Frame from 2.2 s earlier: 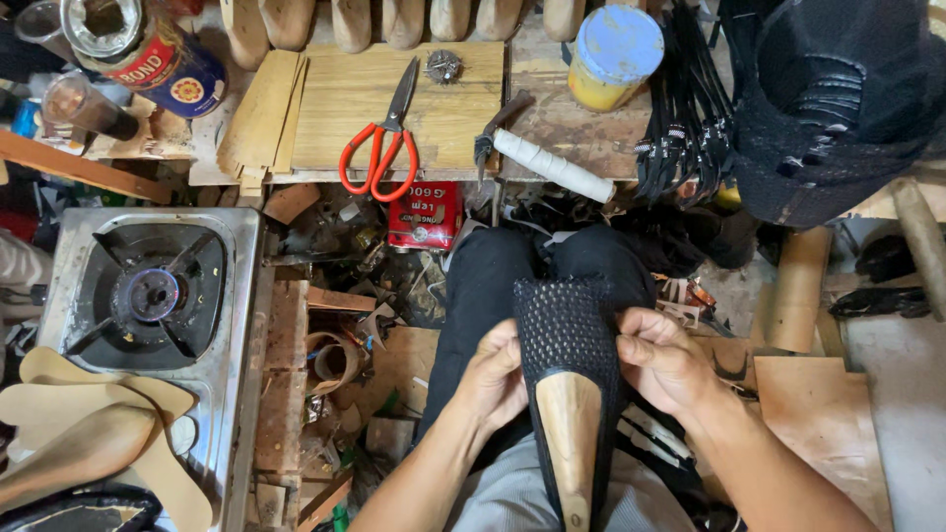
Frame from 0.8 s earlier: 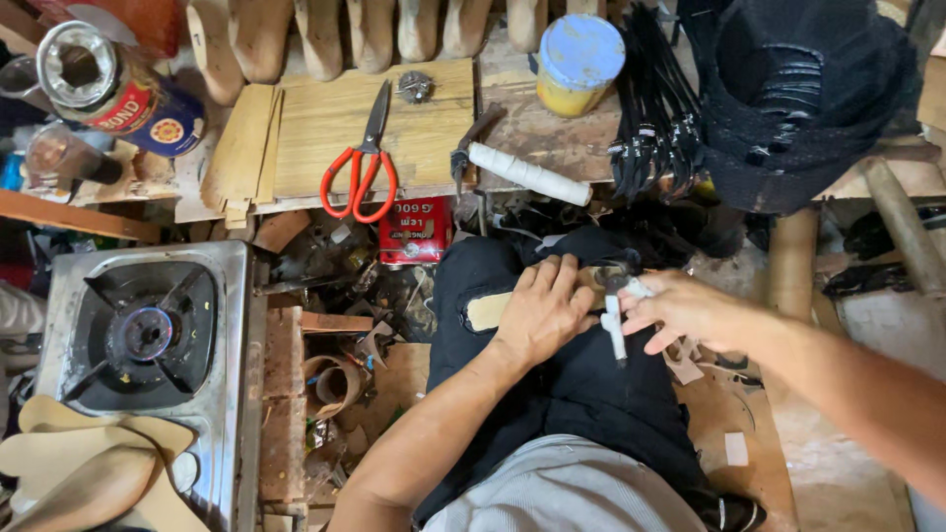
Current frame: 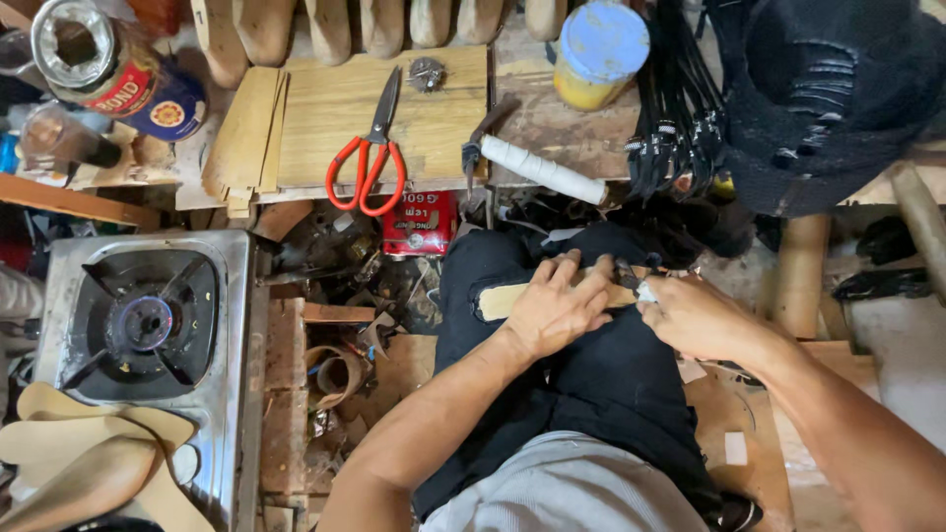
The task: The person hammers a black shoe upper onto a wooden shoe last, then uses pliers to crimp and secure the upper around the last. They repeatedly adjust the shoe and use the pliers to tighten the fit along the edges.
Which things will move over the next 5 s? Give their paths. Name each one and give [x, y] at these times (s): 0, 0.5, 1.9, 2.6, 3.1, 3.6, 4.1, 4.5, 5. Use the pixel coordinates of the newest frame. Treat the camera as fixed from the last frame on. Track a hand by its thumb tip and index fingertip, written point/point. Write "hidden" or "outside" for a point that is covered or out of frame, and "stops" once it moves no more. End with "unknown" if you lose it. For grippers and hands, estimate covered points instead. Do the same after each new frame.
wooden shoe last with black mesh upper: [556, 296] [549, 296] [560, 281] [564, 301] [562, 293] [557, 288] [554, 281] [557, 269] [559, 262]
pliers with white-wrapped handles: [645, 291] [629, 302] [587, 340] [569, 376] [559, 354] [556, 357] [550, 344] [547, 335] [538, 323]
left hand: [603, 321]/[602, 284] [599, 318]/[590, 279] [502, 312]/[481, 269] [519, 359]/[519, 331] [508, 338]/[503, 314] [504, 337]/[500, 316] [500, 327]/[497, 305] [497, 315]/[495, 291] [517, 288]/[507, 265]
right hand: [645, 308]/[652, 312] [620, 309]/[619, 326] [581, 353]/[566, 345] [579, 394]/[569, 371] [548, 359]/[550, 339] [560, 376]/[551, 349] [542, 350]/[544, 330] [543, 345]/[547, 334] [539, 334]/[545, 330]

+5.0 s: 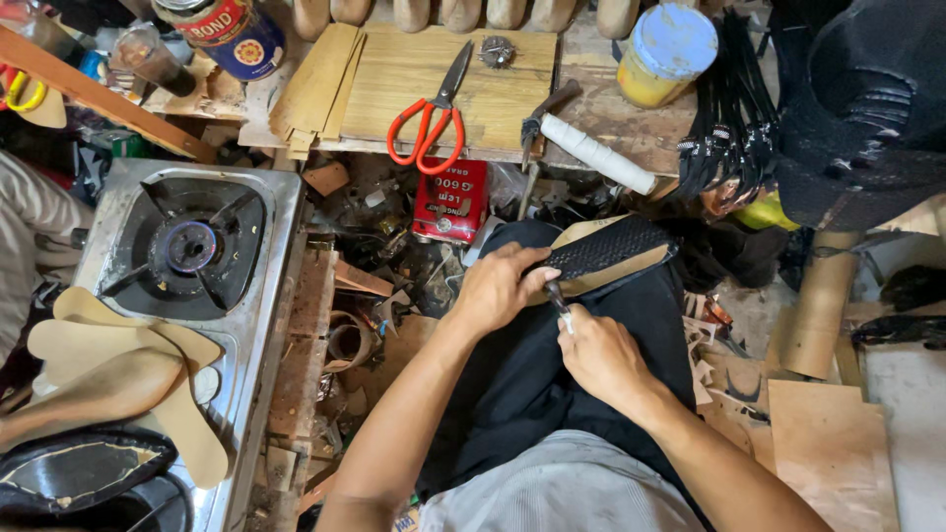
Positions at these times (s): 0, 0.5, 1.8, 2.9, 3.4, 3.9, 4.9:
wooden shoe last with black mesh upper: [594, 256] [587, 264] [605, 339] [614, 350] [620, 348] [619, 346] [602, 335]
pliers with white-wrapped handles: [563, 313] [576, 311] [660, 311] [660, 320] [674, 328] [655, 326] [629, 310]
left hand: [549, 275]/[542, 252] [526, 281]/[535, 243] [626, 313]/[612, 257] [630, 317]/[621, 261] [639, 306]/[630, 256] [632, 289]/[633, 254] [600, 280]/[602, 243]
right hand: [563, 324]/[569, 321] [561, 312]/[570, 309] [673, 330]/[647, 287] [685, 345]/[664, 292] [678, 344]/[668, 302] [657, 346]/[659, 294] [637, 336]/[634, 281]

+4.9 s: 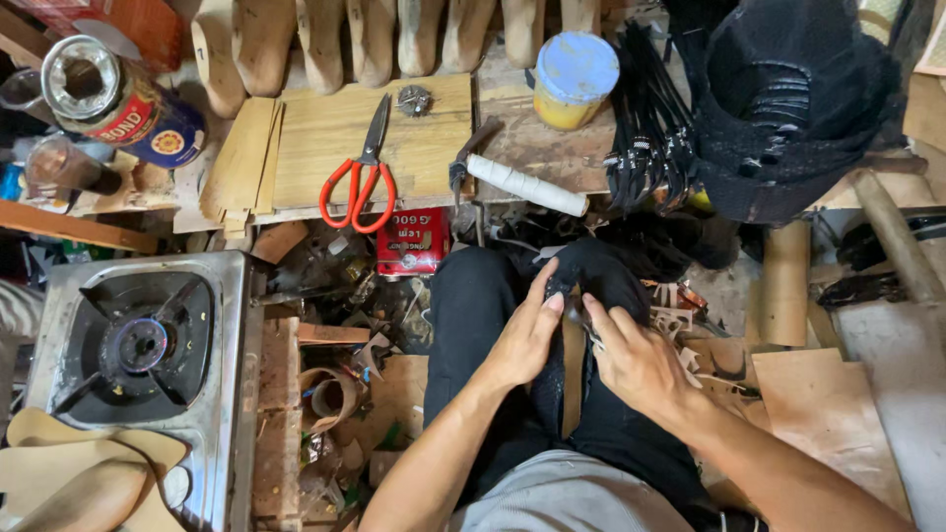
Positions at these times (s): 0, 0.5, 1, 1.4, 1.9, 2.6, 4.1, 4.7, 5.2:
pliers with white-wrapped handles: [588, 322] [614, 323] [596, 333] [602, 331] [600, 339] [598, 341] [616, 418] stops
hammer with white-wrapped handle: [516, 180] [516, 180] [516, 180] [516, 180] [516, 180] [516, 180] [537, 179] [730, 355] [613, 338]
left hand: [554, 298]/[552, 260] [577, 297]/[571, 257] [563, 292]/[566, 262] [571, 293]/[570, 262] [568, 299]/[564, 267] [551, 299]/[556, 276] [526, 267]/[554, 265] [517, 262]/[566, 268] [510, 259]/[560, 262]
right hand: [601, 346]/[588, 293] [629, 351]/[618, 291] [592, 353]/[598, 302] [608, 356]/[608, 304] [600, 354]/[599, 314] [588, 353]/[594, 342] [536, 207]/[547, 161] [646, 337]/[643, 340] [592, 345]/[591, 339]

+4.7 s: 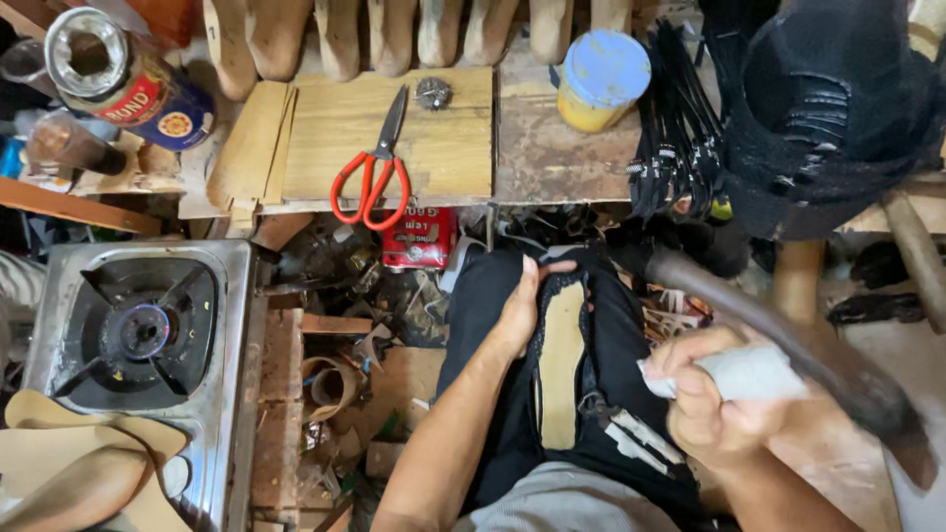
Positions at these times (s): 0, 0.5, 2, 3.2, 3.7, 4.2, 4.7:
wooden shoe last with black mesh upper: [560, 359] [558, 363] [568, 370] [593, 378] [548, 354] [550, 355] [552, 366]
pliers with white-wrapped handles: [624, 429] [624, 429] [639, 387] [641, 397] [616, 305] [478, 83] [590, 295]
hammer with white-wrapped handle: [746, 372] [621, 344] [571, 174] stops
left hand: [527, 260]/[576, 269] [520, 257]/[570, 262] [572, 338]/[564, 276] [591, 329]/[592, 288] [524, 282]/[534, 265] [527, 285]/[537, 268] [552, 325]/[541, 291]
right hand: [660, 348]/[656, 351] [600, 350]/[599, 343] [618, 418]/[610, 389] [655, 399]/[633, 397] [613, 324]/[618, 324] [497, 96]/[497, 91] [596, 310]/[585, 307]

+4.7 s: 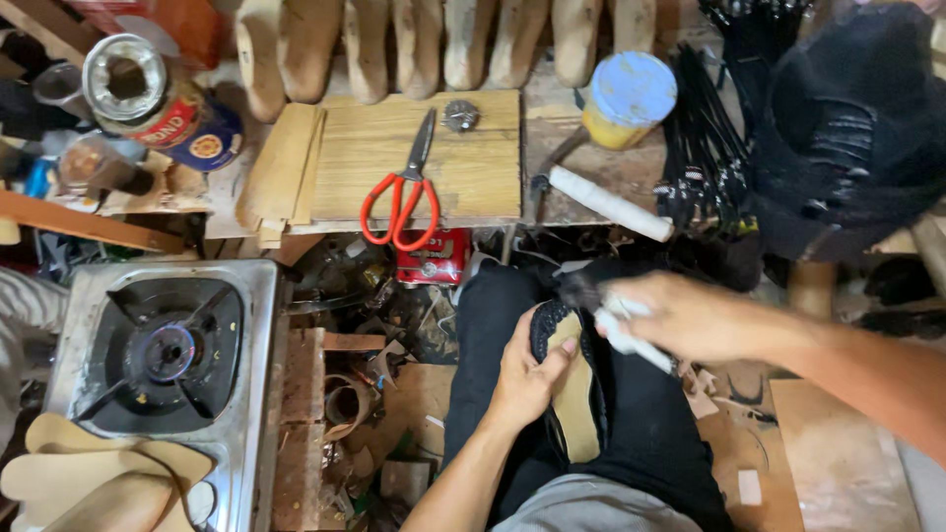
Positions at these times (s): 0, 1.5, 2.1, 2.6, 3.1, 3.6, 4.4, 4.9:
wooden shoe last with black mesh upper: [571, 384] [567, 329] [551, 344] [584, 350] [576, 354] [570, 362] stops
pliers with white-wrapped handles: [613, 315] [612, 313] [571, 360] [646, 360] [599, 368] [584, 383] [591, 418] [628, 394]
left hand: [570, 343]/[558, 308] [573, 328]/[542, 267] [534, 325]/[546, 299] [594, 360]/[579, 307] [558, 344]/[559, 306] [550, 353]/[552, 319] [544, 383]/[548, 344] [569, 394]/[563, 346]
right hand: [617, 328]/[605, 325] [635, 334]/[612, 287] [588, 375]/[575, 324] [677, 390]/[626, 329] [610, 392]/[593, 331] [591, 406]/[579, 346] [612, 438]/[578, 429] [648, 418]/[600, 381]

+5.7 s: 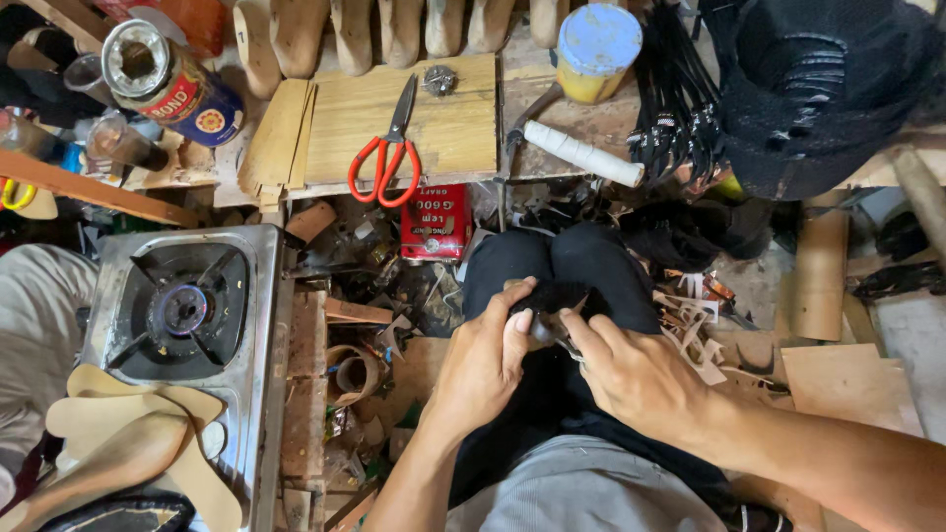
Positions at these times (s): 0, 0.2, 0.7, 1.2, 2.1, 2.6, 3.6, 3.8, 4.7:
wooden shoe last with black mesh upper: [547, 310] [548, 314] [546, 312] [547, 311] [547, 312] [544, 313] [526, 318] [527, 314] [564, 338]
pliers with white-wrapped handles: [568, 344] [584, 368] [588, 346] [562, 350] [576, 363] [562, 357] [564, 354] [544, 346] [577, 416]
hammer with white-wrapped handle: [572, 151] [572, 151] [572, 151] [572, 151] [572, 151] [572, 151] [572, 151] [572, 151] [663, 197]
left hand: [526, 317]/[529, 283] [518, 327]/[519, 295] [527, 333]/[529, 296] [522, 329]/[523, 294] [517, 342]/[517, 300] [518, 329]/[517, 297] [479, 317]/[485, 291] [478, 305]/[484, 280] [580, 250]/[587, 257]
right hand: [590, 364]/[571, 315] [581, 383]/[568, 377] [584, 366]/[569, 361] [569, 374]/[573, 361] [567, 379]/[573, 398] [560, 376]/[578, 378] [549, 351]/[544, 351] [538, 363]/[556, 369] [637, 224]/[657, 185]

